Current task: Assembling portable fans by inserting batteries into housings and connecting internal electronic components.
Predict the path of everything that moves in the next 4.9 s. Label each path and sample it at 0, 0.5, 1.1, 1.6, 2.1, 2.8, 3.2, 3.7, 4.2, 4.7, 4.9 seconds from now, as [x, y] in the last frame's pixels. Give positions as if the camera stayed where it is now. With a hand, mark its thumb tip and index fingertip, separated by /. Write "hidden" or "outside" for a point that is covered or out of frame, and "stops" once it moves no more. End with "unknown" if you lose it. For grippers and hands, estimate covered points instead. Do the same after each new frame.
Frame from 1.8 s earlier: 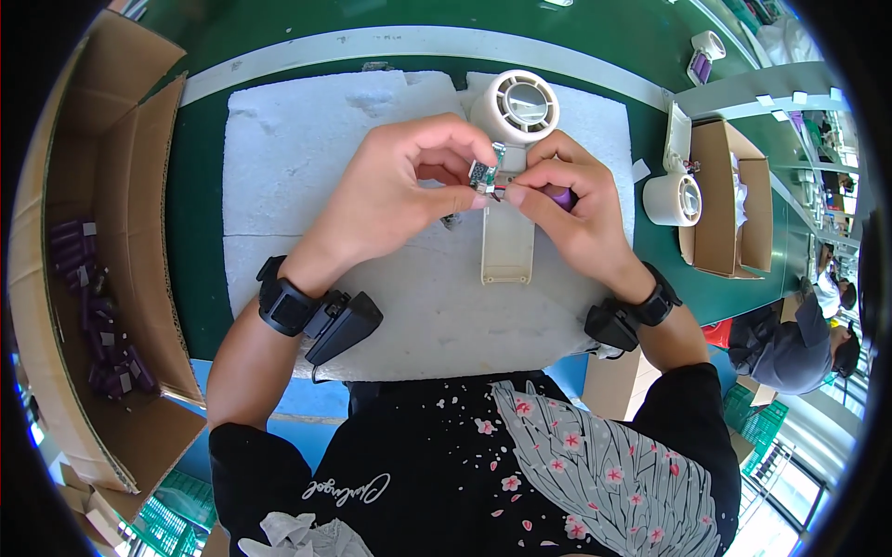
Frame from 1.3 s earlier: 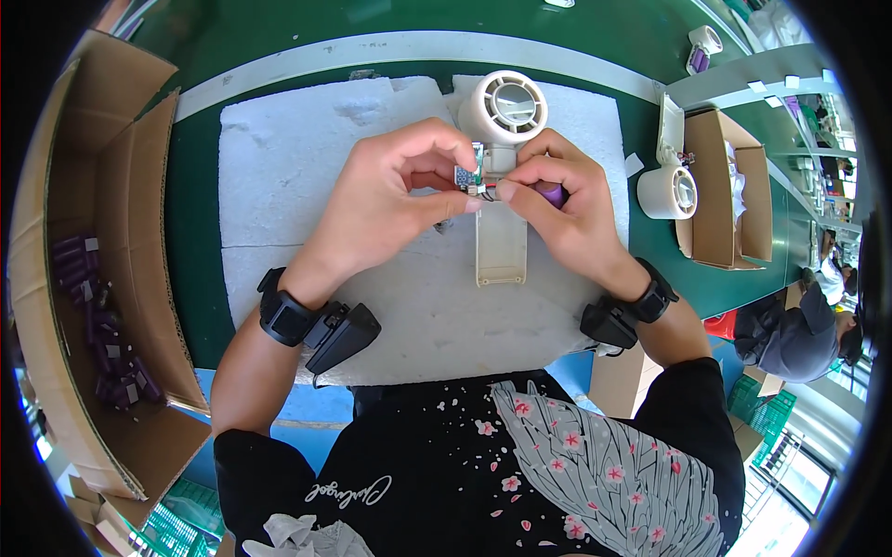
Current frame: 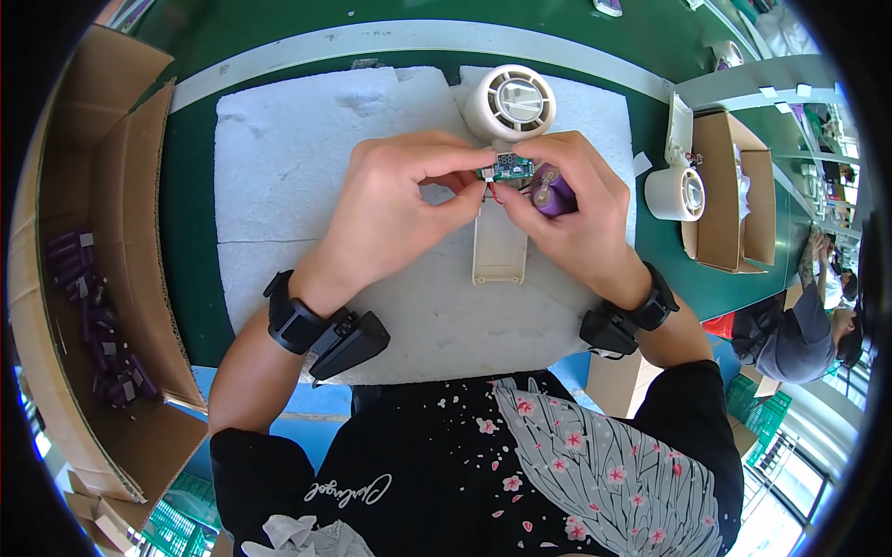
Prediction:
white portable fan housing: [505, 150] [505, 150] [505, 150] [505, 150] [505, 150] [507, 158] [507, 159] [503, 158] [489, 141] stops
small green circuit board: [509, 168] [511, 172] [506, 186] [505, 180] [507, 184] [519, 186] [518, 185] [500, 184] [491, 169] [488, 176] [484, 172]
purple battery pack: [552, 192] [552, 198] [561, 205] [558, 202] [563, 188] [566, 195] [562, 196] [567, 210] [550, 192] [539, 197] [534, 197]
left hand: [474, 189]/[493, 153] [470, 188]/[494, 163] [484, 206]/[503, 171] [488, 207]/[495, 166] [487, 204]/[516, 172] [495, 193]/[520, 168] [489, 192]/[519, 168] [470, 199]/[513, 170] [462, 189]/[504, 153] [456, 194]/[498, 158] [459, 192]/[494, 155]
right hand: [502, 191]/[519, 147] [503, 192]/[507, 149] [519, 196]/[519, 170] [517, 191]/[521, 166] [521, 176]/[533, 158] [529, 220]/[527, 176] [528, 222]/[524, 174] [548, 236]/[521, 174] [572, 193]/[569, 170] [557, 224]/[572, 215] [554, 222]/[569, 214]

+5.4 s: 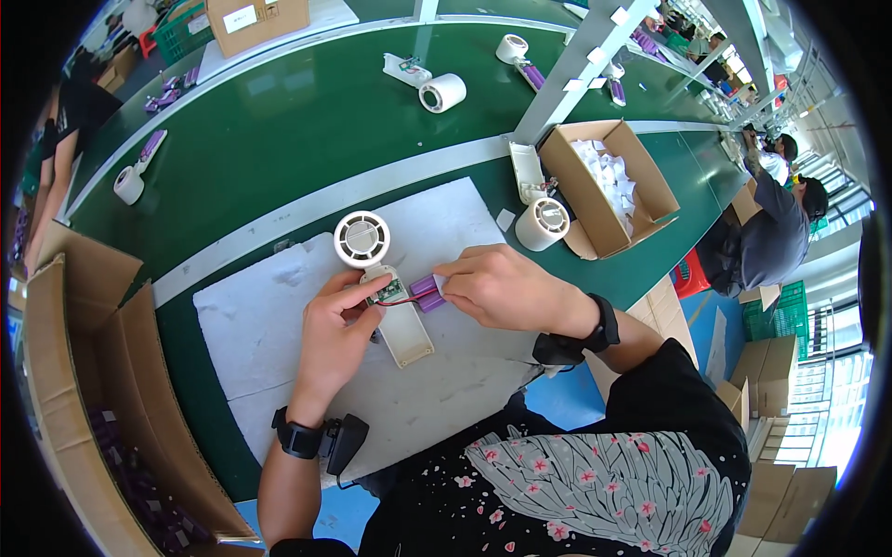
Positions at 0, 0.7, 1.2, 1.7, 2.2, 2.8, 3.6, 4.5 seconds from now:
white portable fan housing: [379, 278] [378, 278] [381, 275] [369, 267] [380, 257] [376, 254] [377, 264] [384, 254]
small green circuit board: [386, 291] [385, 292] [390, 289] [373, 282] [377, 279] [375, 276] [376, 282] hidden
purple battery pack: [429, 292] [429, 292] [430, 293] [429, 283] [429, 283] [433, 287] [435, 321] [402, 317]
white adhesive backing paper: [440, 283] [441, 281] [442, 280] [403, 160] [359, 178] [359, 178] [359, 178] hidden
white portable fan housing: [428, 84] [428, 84] [428, 84] [428, 84] [465, 113] [481, 179] stops
left hand: [377, 312]/[386, 276] [377, 311]/[385, 277] [377, 307]/[387, 274] [365, 298]/[375, 266] [371, 296]/[382, 263] [366, 292]/[378, 258] [372, 299]/[375, 263] [365, 296]/[377, 266]
right hand: [456, 297]/[458, 291] [457, 302]/[464, 297] [452, 299]/[454, 291] [438, 126]/[444, 121] [464, 134]/[498, 119] [436, 309]/[399, 270] [468, 358]/[402, 293] [425, 347]/[398, 316]

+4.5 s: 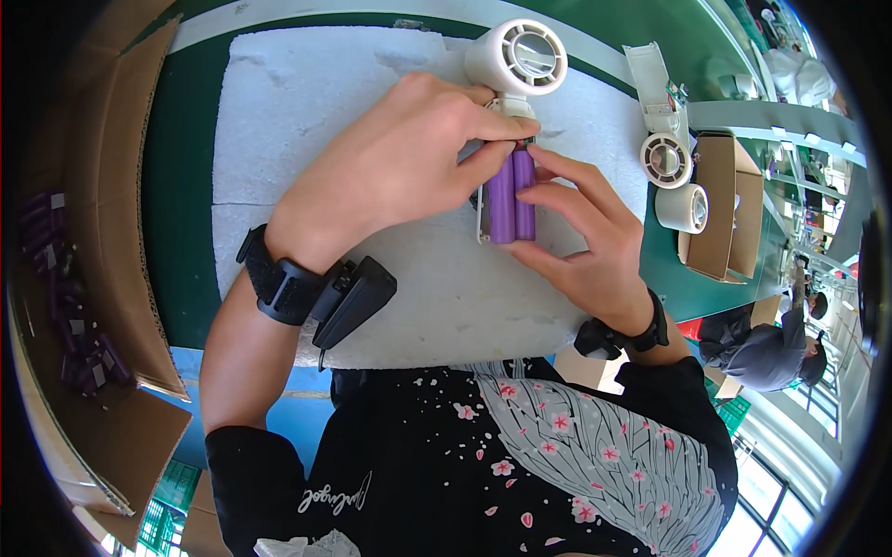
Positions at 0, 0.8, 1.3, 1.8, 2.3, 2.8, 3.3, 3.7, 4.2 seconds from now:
white portable fan housing: [513, 111] [504, 104] [511, 111] outside outside outside outside outside hidden
purple battery pack: [511, 195] [502, 182] [507, 193] outside outside outside outside outside hidden
white portable fan with purple battery: hidden hidden hidden hidden outside outside outside [581, 108] [548, 138]
small green circuit board: hidden hidden hidden hidden hidden hidden hidden [486, 88] [464, 122]
left hand: [495, 146]/[532, 121] [498, 184]/[520, 130] [501, 180]/[531, 125] [404, 30]/outside outside outside outside [504, 183]/[561, 153] [475, 147]/[487, 116]
right hand: [515, 243]/[520, 193] [500, 211]/[516, 138] [511, 183]/[520, 149] [543, 98]/[556, 52] [517, 117]/[522, 95] [515, 117]/[518, 99] [518, 116]/[523, 96] [539, 97]/[565, 54] [528, 131]/[566, 68]

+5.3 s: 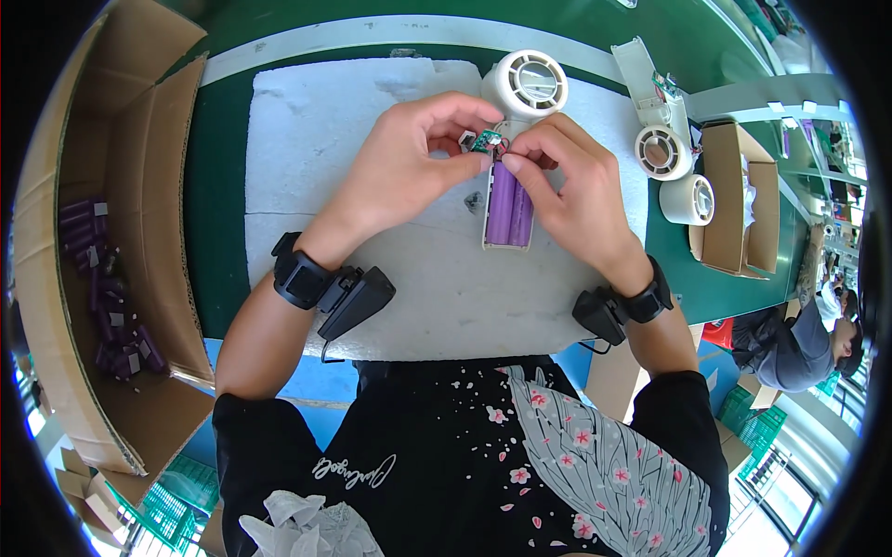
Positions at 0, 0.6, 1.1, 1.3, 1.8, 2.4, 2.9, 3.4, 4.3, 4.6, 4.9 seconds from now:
small green circuit board: [484, 141] [490, 143] [499, 131] [507, 137] [514, 156] [514, 143] [519, 148] stops
left hand: [482, 162]/[499, 123] [464, 142]/[492, 139] [503, 161]/[513, 122] [499, 160]/[512, 118] [487, 168]/[522, 139] [488, 159]/[498, 135] [493, 159]/[489, 146] [489, 159]/[494, 148] [488, 166]/[501, 147] [490, 162]/[506, 142] [489, 164]/[509, 142]
right hand: [514, 159]/[521, 152] [517, 159]/[519, 147] [522, 169]/[519, 152] [523, 171]/[522, 154] [525, 185]/[526, 174] [525, 154]/[525, 132] [533, 155]/[531, 137] [536, 166]/[533, 145] [534, 165]/[524, 143] [533, 167]/[520, 140] [535, 164]/[525, 134]

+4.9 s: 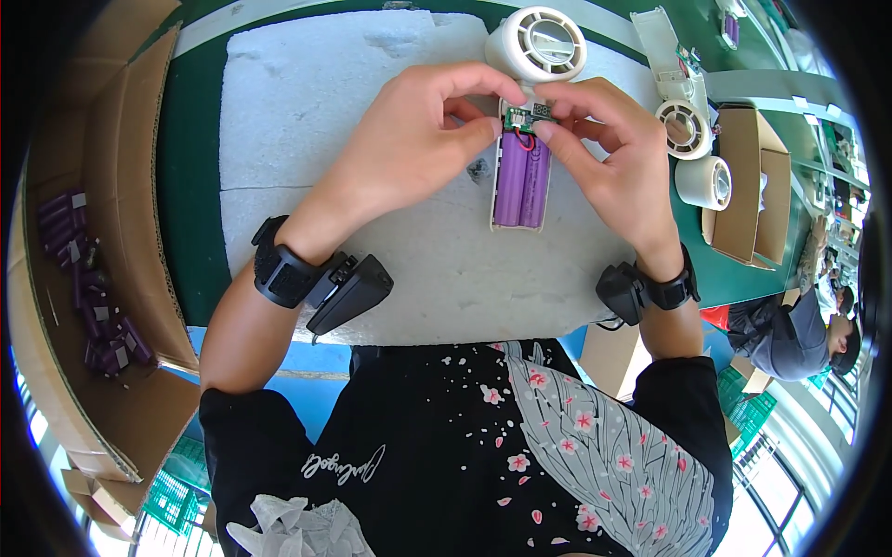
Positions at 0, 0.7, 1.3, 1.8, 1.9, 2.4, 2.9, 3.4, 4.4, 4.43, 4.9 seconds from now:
left hand: [494, 128]/[517, 105] [496, 129]/[519, 103] [497, 130]/[517, 104] [496, 127]/[517, 102] [494, 124]/[515, 100] [496, 127]/[520, 101] [497, 122]/[532, 110] [506, 127]/[532, 119] [504, 118]/[521, 106] [505, 118]/[524, 106] [503, 110]/[529, 100]
right hand: [546, 131]/[536, 97] [547, 133]/[548, 113] [547, 134]/[549, 115] [544, 135]/[542, 106] [545, 136]/[541, 105] [547, 134]/[540, 103] [545, 124]/[547, 103] [548, 134]/[535, 103] [523, 169]/[528, 115] [521, 174]/[527, 116] [477, 213]/[525, 122]

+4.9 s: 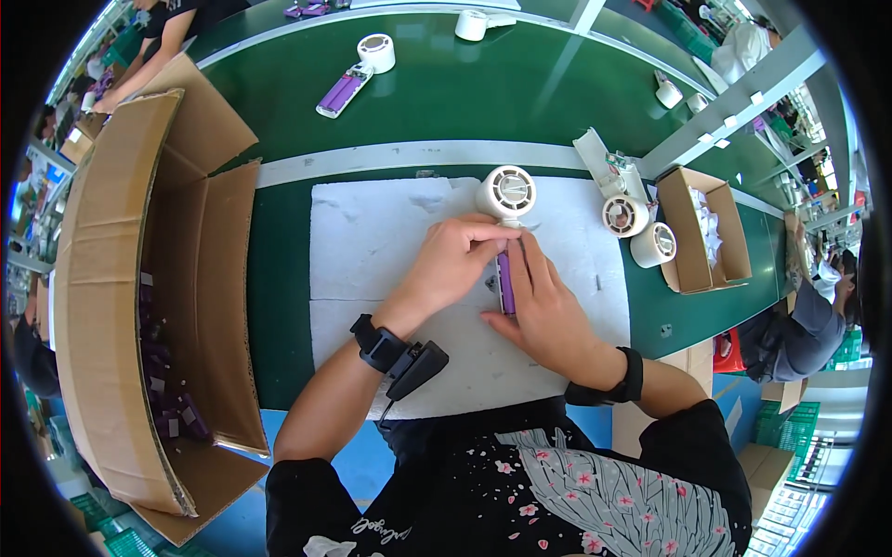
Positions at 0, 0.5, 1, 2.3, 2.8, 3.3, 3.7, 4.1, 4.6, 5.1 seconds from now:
white portable fan housing: [612, 187] [612, 187] [612, 187] [505, 230] [519, 232] stops
white portable fan with purple battery: [509, 228] [506, 126] [553, 78] stops
purple battery pack: hidden hidden hidden [207, 332] [549, 263] [537, 245] [545, 255] [545, 255] [557, 265] [560, 263]
small green circuit board: hidden hidden hidden [507, 259] [510, 301] [483, 247] [487, 258] [488, 249] [484, 247] [497, 259]
left hand: [500, 241]/[515, 230] [474, 208]/[485, 189] [484, 206]/[490, 193] [190, 328]/[181, 318] [545, 225]/[543, 210] [508, 273]/[493, 241] [494, 272]/[491, 251] [492, 265]/[499, 250] [493, 265]/[504, 256] [509, 262]/[506, 251]
right hand: [493, 317]/[515, 246] [493, 176]/[516, 129] [557, 111]/[571, 96] [544, 309]/[539, 310] [559, 239]/[563, 218] [512, 250]/[509, 232] [511, 258]/[510, 242] [515, 264]/[514, 251] [524, 269]/[514, 253] [524, 254]/[516, 239]

